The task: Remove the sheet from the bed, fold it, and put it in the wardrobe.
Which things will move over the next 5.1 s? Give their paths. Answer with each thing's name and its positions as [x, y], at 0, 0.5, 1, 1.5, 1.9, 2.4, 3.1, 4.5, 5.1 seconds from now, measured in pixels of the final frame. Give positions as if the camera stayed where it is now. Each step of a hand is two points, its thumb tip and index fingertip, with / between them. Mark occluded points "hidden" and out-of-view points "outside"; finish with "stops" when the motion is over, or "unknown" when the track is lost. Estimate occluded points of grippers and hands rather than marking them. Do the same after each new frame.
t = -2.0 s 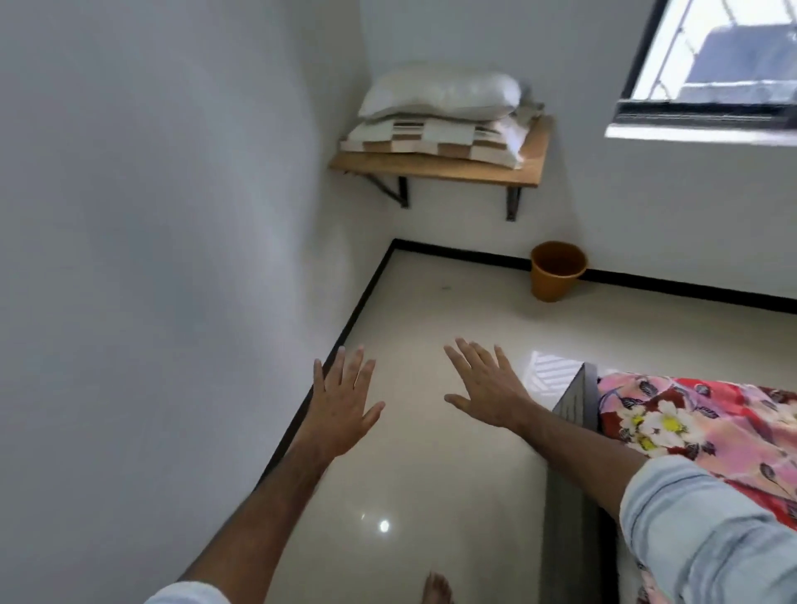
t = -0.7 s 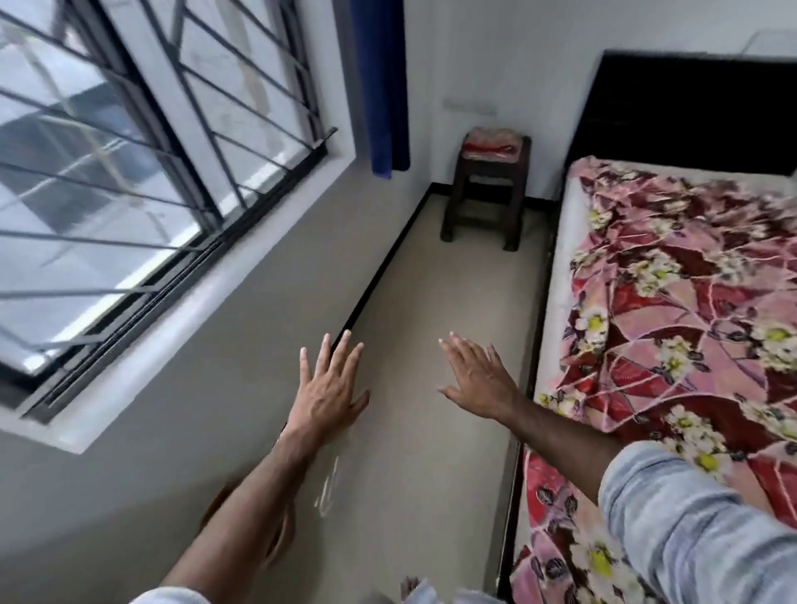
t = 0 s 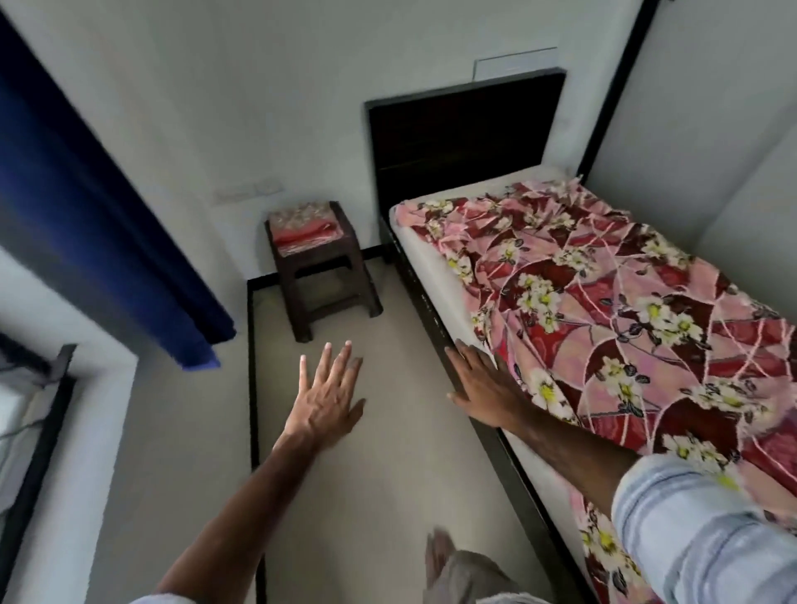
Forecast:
pink and red floral bed sheet: [616, 330] [616, 330] [616, 330] [616, 330] [512, 229] [501, 217] [496, 207] [544, 83] [582, 55]
left hand: [361, 403]/[353, 360] [383, 250]/[384, 228] [400, 198]/[408, 190] [425, 203]/[433, 205] [423, 219]/[428, 215] [427, 211]/[429, 207] [438, 208]/[446, 207] [571, 53]/[566, 51] outside
right hand: [449, 393]/[452, 346] [452, 250]/[461, 226] [454, 211]/[469, 199] [461, 232]/[470, 237] [457, 248]/[457, 247] [492, 234]/[498, 231] [454, 222]/[458, 220] outside outside

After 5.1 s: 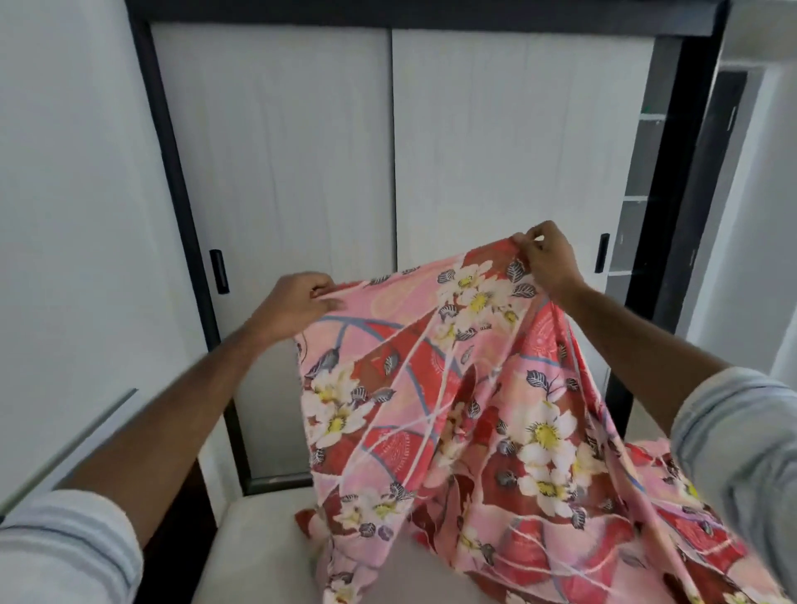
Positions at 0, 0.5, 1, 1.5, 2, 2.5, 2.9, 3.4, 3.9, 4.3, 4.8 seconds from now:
pink and red floral bed sheet: [498, 448] [432, 370] [429, 274] [398, 311] [447, 421] [483, 448] [473, 463] [461, 411] [435, 409] [445, 453] [495, 471]
left hand: [345, 305]/[331, 304] [268, 179]/[273, 189] [136, 13]/[156, 40] [114, 48]/[127, 86] [405, 238]/[393, 203] [440, 193]/[431, 201] [384, 223]/[376, 229] [282, 201]/[279, 205] [240, 230]/[230, 229] [402, 270]/[391, 232] [446, 274]/[451, 277]
right hand: [516, 232]/[527, 241] [487, 199]/[490, 207] [456, 10]/[469, 22] [398, 119]/[411, 128] [401, 220]/[410, 218] [473, 349]/[478, 331] [526, 427]/[528, 434] [539, 249]/[527, 264] [455, 206]/[479, 231] [404, 251]/[422, 257] [472, 273]/[477, 282]

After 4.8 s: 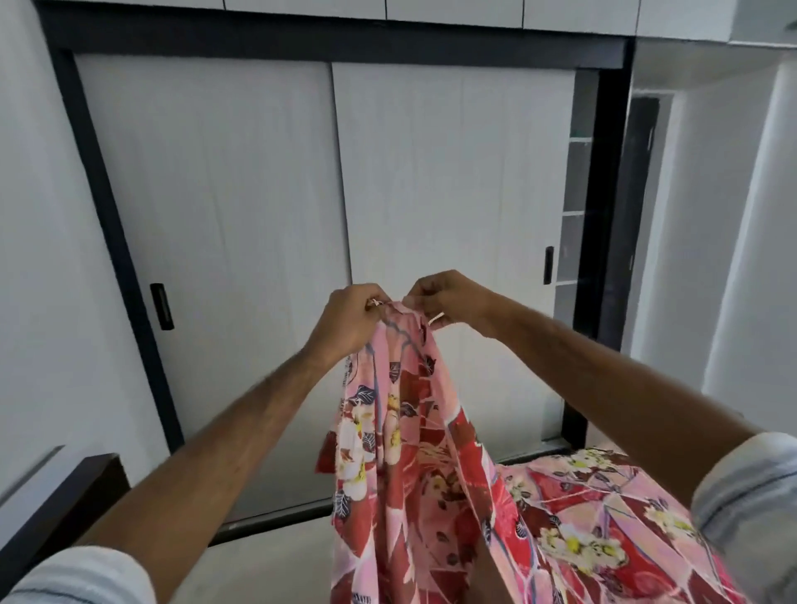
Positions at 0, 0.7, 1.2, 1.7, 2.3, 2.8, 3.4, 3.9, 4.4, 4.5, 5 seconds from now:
pink and red floral bed sheet: [455, 498] [460, 535] [440, 526] [418, 494] [406, 516] [437, 540] [445, 493] [424, 557] [433, 560] [426, 550] [396, 548]
left hand: [381, 306]/[388, 308] [400, 297]/[404, 302] [328, 307]/[330, 311] [210, 290]/[219, 292] [357, 325]/[348, 325] [316, 291]/[335, 276] [331, 305]/[328, 309] [375, 363]/[373, 335] [329, 318]/[349, 305] [316, 312]/[335, 298] [317, 301]/[337, 288]
right hand: [405, 304]/[412, 312] [440, 421]/[451, 400] [500, 437]/[485, 446] [401, 264]/[402, 280] [352, 307]/[353, 303] [459, 456]/[457, 455] [428, 287]/[424, 286] [380, 357]/[391, 347] [425, 460]/[420, 439] [446, 503]/[443, 500] [380, 512]/[399, 480]

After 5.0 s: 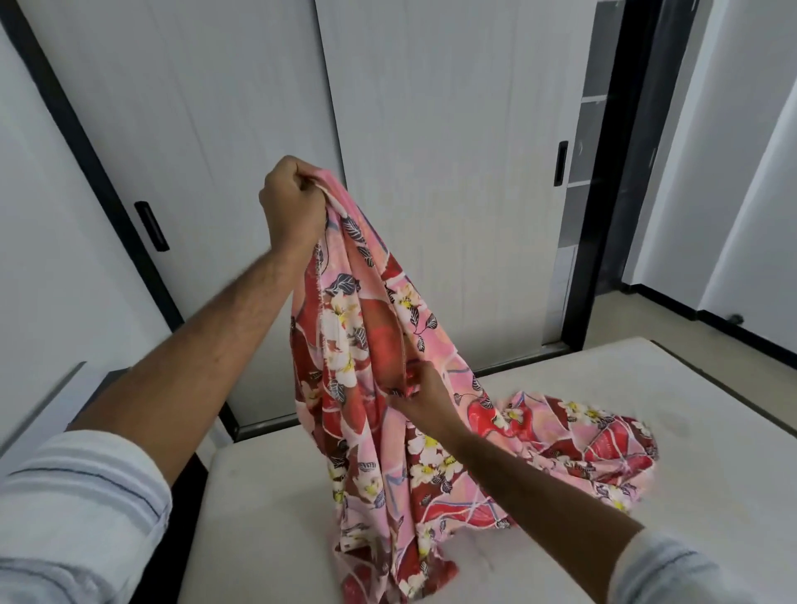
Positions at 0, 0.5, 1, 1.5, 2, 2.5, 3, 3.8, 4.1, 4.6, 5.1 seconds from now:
pink and red floral bed sheet: [398, 430] [392, 435] [387, 438] [392, 455] [389, 450] [391, 437] [373, 439] [374, 446] [400, 478] [409, 493] [416, 496]
left hand: [300, 194]/[320, 178] [234, 243]/[251, 227] [260, 277]/[251, 258] [323, 258]/[336, 253] [263, 251]/[274, 241] [243, 268]/[251, 256] [214, 281]/[223, 266] [210, 299]/[216, 289] [314, 317]/[322, 301] [353, 362]/[373, 337] [386, 359]/[387, 354]
right hand: [384, 402]/[401, 375] [390, 302]/[393, 293] [399, 233]/[388, 234] [359, 290]/[366, 269] [443, 362]/[441, 372] [457, 316]/[454, 320] [444, 352]/[434, 346] [449, 330]/[450, 348] [417, 311]/[417, 326] [379, 351]/[378, 332] [401, 365]/[388, 335]

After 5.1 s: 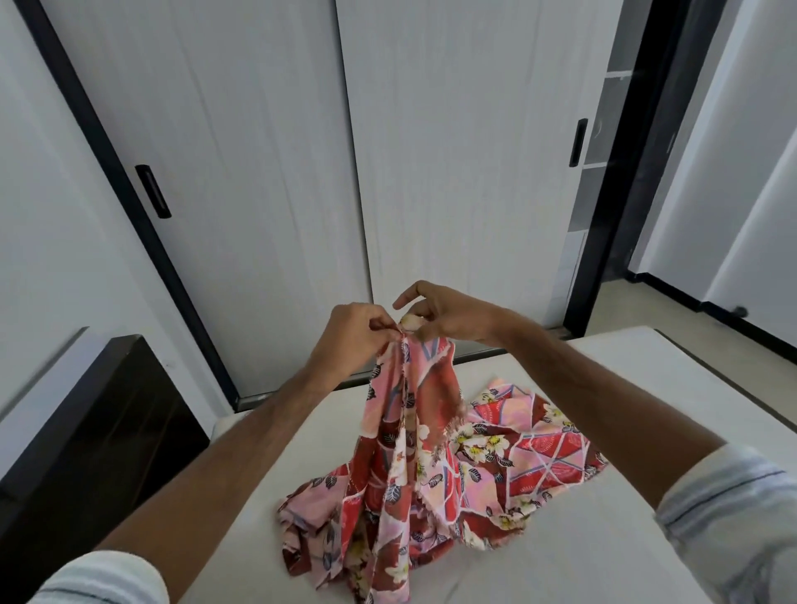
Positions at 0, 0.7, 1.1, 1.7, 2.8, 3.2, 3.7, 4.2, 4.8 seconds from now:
pink and red floral bed sheet: [423, 473] [419, 463] [428, 450] [422, 469] [413, 488] [419, 486] [428, 492] [422, 497] [419, 500]
left hand: [397, 335]/[398, 330] [375, 311]/[370, 310] [377, 322]/[374, 322] [376, 322]/[386, 321] [396, 343]/[393, 311] [407, 345]/[404, 311] [456, 419]/[454, 407] [519, 529]/[532, 525] [534, 545]/[540, 529]
right hand: [413, 342]/[400, 311] [462, 327]/[466, 328] [466, 265]/[459, 273] [405, 294]/[409, 295] [393, 343]/[386, 358] [406, 340]/[403, 356] [508, 348]/[501, 365] [630, 485]/[623, 507] [643, 497]/[633, 519]

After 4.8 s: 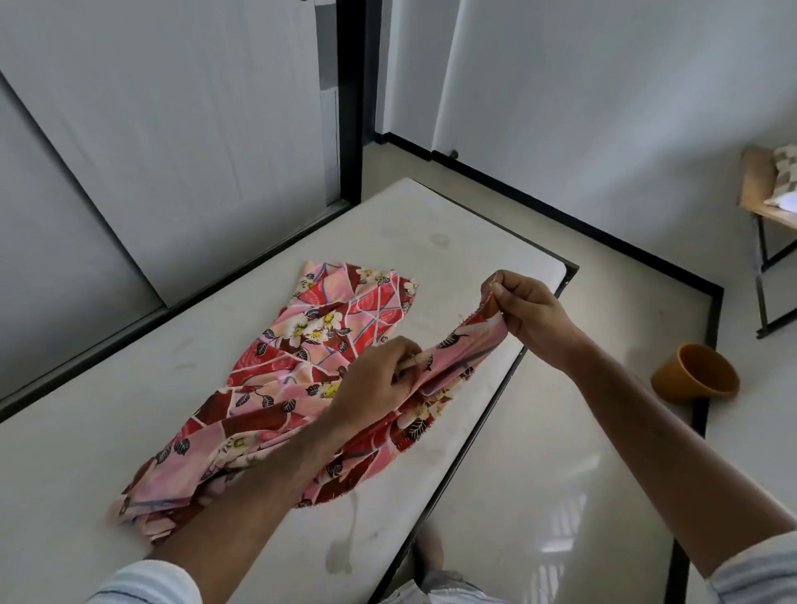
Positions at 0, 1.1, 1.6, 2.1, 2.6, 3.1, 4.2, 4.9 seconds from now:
pink and red floral bed sheet: [311, 392] [338, 395] [341, 397] [336, 386] [338, 382] [351, 382] [389, 320] [425, 351]
left hand: [418, 368]/[417, 354] [399, 357]/[401, 341] [375, 330]/[372, 318] [376, 329]/[385, 316] [388, 328]/[370, 314] [361, 327]/[358, 317] [387, 264]/[383, 263] [462, 307]/[457, 306]
right hand: [489, 288]/[487, 306] [475, 266]/[475, 282] [466, 236]/[462, 254] [468, 204]/[458, 221] [456, 203]/[443, 222] [474, 194]/[466, 213] [519, 73]/[517, 101] [635, 156]/[639, 170]

